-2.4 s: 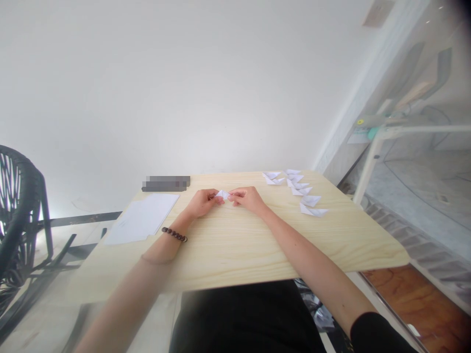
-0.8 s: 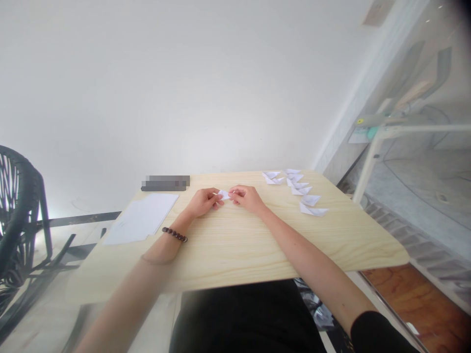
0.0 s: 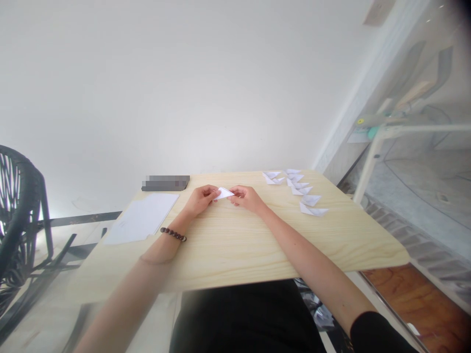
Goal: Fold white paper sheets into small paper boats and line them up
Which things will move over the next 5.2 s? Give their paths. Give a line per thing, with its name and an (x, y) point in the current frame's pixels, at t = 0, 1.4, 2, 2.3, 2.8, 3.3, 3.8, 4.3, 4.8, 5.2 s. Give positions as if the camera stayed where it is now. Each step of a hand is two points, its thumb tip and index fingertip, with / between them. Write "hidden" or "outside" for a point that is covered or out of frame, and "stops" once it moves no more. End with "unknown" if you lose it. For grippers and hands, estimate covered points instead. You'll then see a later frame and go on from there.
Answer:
left hand: (220, 193)/(221, 194) (222, 192)/(227, 200) (223, 195)/(226, 196) (223, 194)/(224, 192) (221, 191)/(224, 191) (222, 192)/(223, 192) (222, 193)/(224, 194) (222, 191)/(222, 193) (227, 202)/(227, 200) (227, 203)/(227, 202)

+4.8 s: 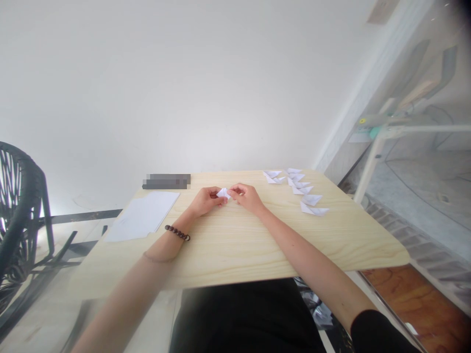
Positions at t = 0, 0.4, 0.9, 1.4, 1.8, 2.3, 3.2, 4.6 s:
left hand: (228, 200)/(227, 199) (228, 202)/(228, 201) (228, 195)/(227, 195) (227, 195)/(227, 193) (227, 194)/(227, 193) (226, 195)/(226, 189) (225, 201)/(224, 200) (222, 191)/(223, 193)

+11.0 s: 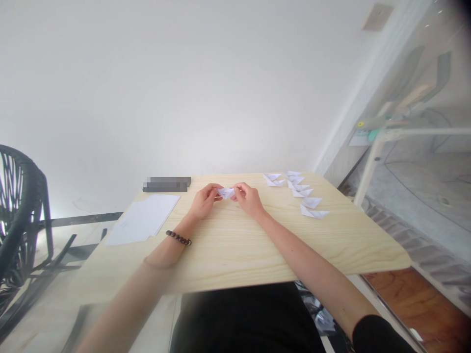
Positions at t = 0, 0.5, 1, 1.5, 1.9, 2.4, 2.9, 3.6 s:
left hand: (218, 190)/(223, 189) (226, 203)/(225, 193) (223, 196)/(223, 193) (223, 198)/(223, 195) (223, 198)/(224, 197) (224, 198)/(222, 194) (223, 200)/(223, 196) (226, 204)/(229, 196)
right hand: (236, 189)/(232, 190) (237, 190)/(233, 191) (237, 188)/(235, 189) (233, 196)/(233, 191) (230, 200)/(227, 197) (230, 197)/(228, 198) (231, 197)/(231, 194) (234, 196)/(232, 194)

